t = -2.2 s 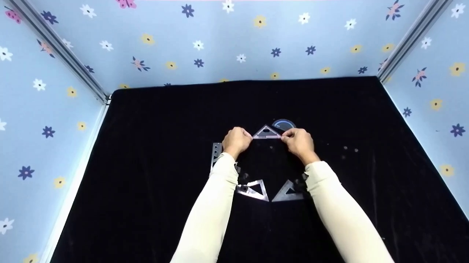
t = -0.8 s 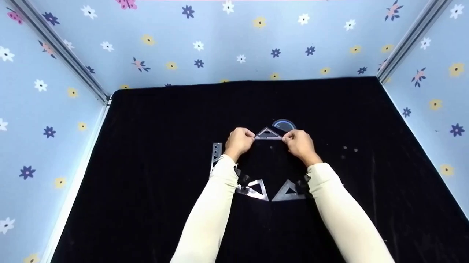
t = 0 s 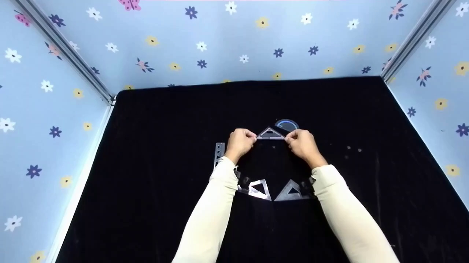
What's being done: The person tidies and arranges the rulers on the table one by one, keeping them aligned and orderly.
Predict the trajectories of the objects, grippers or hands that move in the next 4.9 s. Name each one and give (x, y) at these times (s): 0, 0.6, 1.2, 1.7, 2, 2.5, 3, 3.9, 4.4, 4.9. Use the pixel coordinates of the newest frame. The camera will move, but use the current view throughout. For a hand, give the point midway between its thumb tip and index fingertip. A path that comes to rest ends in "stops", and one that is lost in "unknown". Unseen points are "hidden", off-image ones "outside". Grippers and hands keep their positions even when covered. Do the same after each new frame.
pink transparent set square: (270, 134) (270, 138) (273, 140) (275, 141) (277, 142) (281, 144) (284, 145) (292, 151) (299, 156) (305, 160)
left hand: (251, 135) (250, 139) (253, 142) (255, 143) (257, 144) (261, 145) (263, 147) (269, 153) (277, 156) (284, 161)
right hand: (281, 136) (281, 138) (283, 141) (285, 142) (287, 143) (291, 144) (295, 146) (303, 152) (310, 158) (317, 162)

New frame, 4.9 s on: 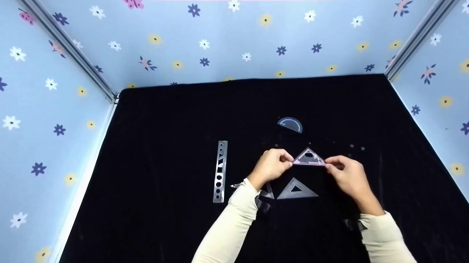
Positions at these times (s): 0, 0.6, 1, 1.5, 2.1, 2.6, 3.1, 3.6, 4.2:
pink transparent set square: (309, 159) (317, 164) (322, 168) (329, 173) (332, 176) (333, 177) (334, 178) stops
left hand: (287, 159) (295, 166) (301, 171) (306, 176) (310, 179) stops
right hand: (320, 160) (329, 166) (335, 169) (340, 173) (344, 175) (344, 176) (346, 176) stops

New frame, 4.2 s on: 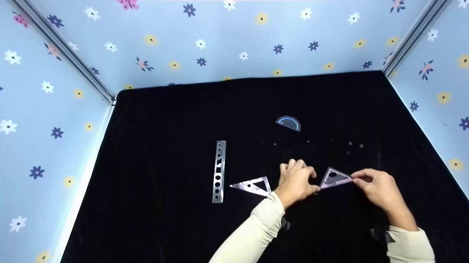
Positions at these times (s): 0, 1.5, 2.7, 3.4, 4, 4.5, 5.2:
left hand: (311, 179) (311, 179) (294, 158) (279, 148) (271, 143) (271, 139) (271, 131)
right hand: (347, 175) (346, 173) (342, 168) (331, 160) (319, 155) (310, 149) (300, 140)

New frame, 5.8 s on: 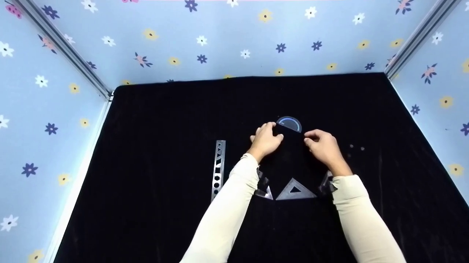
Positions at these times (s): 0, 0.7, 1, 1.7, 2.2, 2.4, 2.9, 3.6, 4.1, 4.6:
blue semicircular protractor: (289, 123) (289, 123) (289, 123) (290, 123) (290, 125) (289, 127) (290, 130) (290, 134) stops

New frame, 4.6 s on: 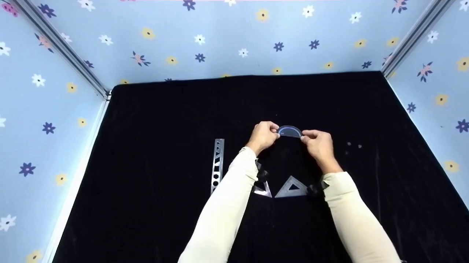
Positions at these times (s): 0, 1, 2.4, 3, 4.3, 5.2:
blue semicircular protractor: (289, 132) (292, 132) (298, 140) (304, 144) (317, 150) (329, 154)
left hand: (273, 129) (274, 130) (280, 139) (286, 143) (298, 148) (310, 151)
right hand: (297, 132) (299, 131) (306, 137) (313, 142) (325, 148) (337, 153)

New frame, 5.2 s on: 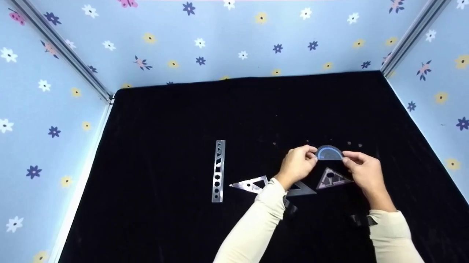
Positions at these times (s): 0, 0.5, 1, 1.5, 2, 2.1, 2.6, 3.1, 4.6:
blue semicircular protractor: (329, 153) (338, 158) (350, 163) (356, 166) (363, 169) (364, 169) stops
left hand: (310, 151) (319, 155) (331, 161) (339, 165) (347, 168) (347, 168) stops
right hand: (337, 153) (347, 156) (359, 161) (364, 163) (371, 165) (372, 166) (375, 166) stops

